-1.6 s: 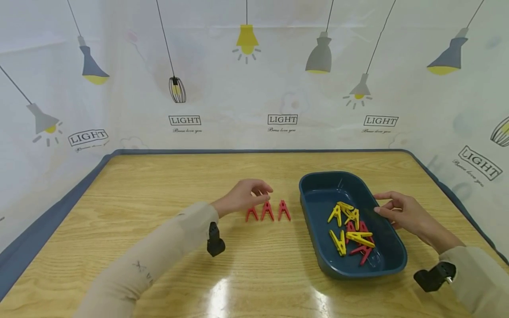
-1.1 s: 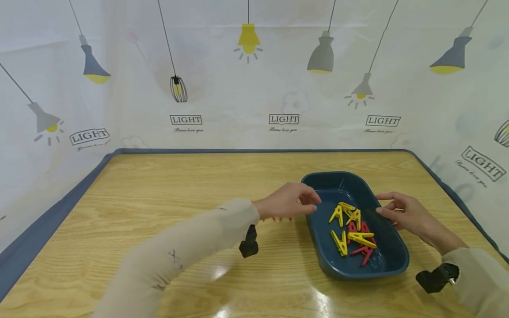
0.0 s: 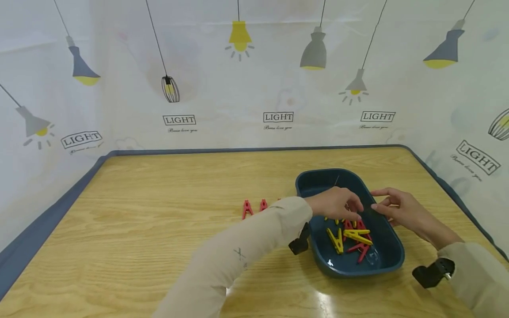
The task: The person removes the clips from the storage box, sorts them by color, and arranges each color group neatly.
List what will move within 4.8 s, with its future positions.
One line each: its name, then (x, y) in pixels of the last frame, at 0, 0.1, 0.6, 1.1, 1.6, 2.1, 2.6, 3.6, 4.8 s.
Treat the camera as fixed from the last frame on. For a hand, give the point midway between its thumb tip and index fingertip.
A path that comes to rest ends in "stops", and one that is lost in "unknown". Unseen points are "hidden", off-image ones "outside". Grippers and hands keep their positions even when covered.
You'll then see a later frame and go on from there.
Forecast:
left hand: (356, 213) (355, 215) (351, 223) (350, 226) (349, 229) (348, 229) (347, 229) (342, 230) (341, 220)

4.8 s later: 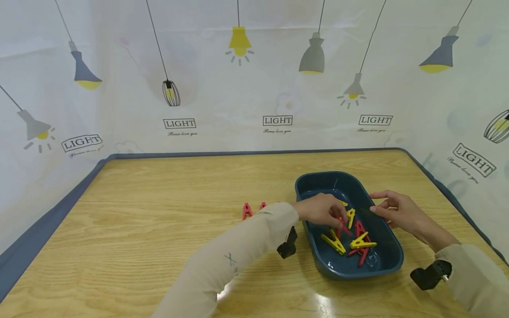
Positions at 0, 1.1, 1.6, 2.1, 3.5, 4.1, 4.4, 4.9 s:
red clothespin: (343, 228) (322, 205) (305, 209) (269, 211) (231, 224) (226, 219) (227, 216) (229, 214)
left hand: (340, 222) (319, 200) (301, 205) (272, 205) (231, 212) (230, 206) (232, 203) (233, 202)

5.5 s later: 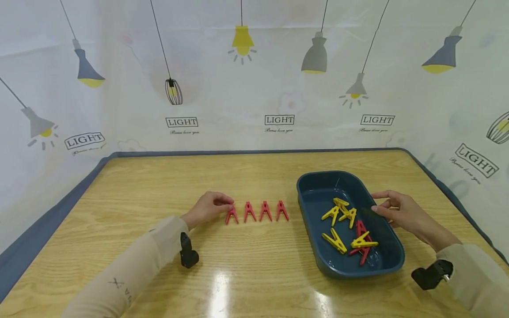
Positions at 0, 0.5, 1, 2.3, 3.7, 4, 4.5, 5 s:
left hand: (235, 203) (234, 199) (238, 188) (322, 216) (358, 212) (364, 213) (368, 204) (369, 203)

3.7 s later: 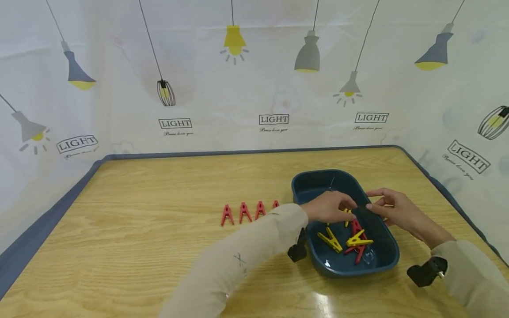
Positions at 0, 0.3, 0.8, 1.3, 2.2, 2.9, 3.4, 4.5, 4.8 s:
red clothespin: (357, 229) (357, 229) (357, 229) (357, 229) (356, 231) (355, 231) (354, 230) (350, 222) (345, 215)
left hand: (352, 211) (358, 211) (362, 202) (363, 202) (355, 219) (353, 223) (354, 222) (351, 214) (345, 206)

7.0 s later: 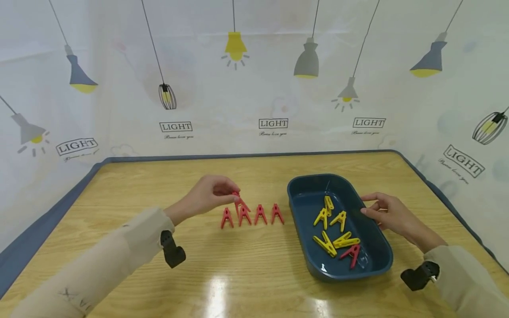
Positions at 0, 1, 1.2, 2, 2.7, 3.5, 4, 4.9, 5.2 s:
red clothespin: (239, 202) (208, 215) (208, 217) stops
left hand: (241, 195) (212, 203) (212, 206) (214, 209) (214, 211) (215, 209) (222, 196) (277, 209) (294, 211)

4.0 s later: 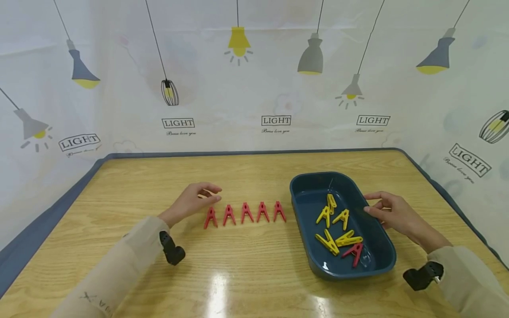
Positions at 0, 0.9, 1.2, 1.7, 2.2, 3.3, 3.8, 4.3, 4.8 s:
left hand: (224, 193) (279, 207) (296, 209) (334, 228) (349, 237) (364, 247) (361, 246) (356, 246) (357, 247)

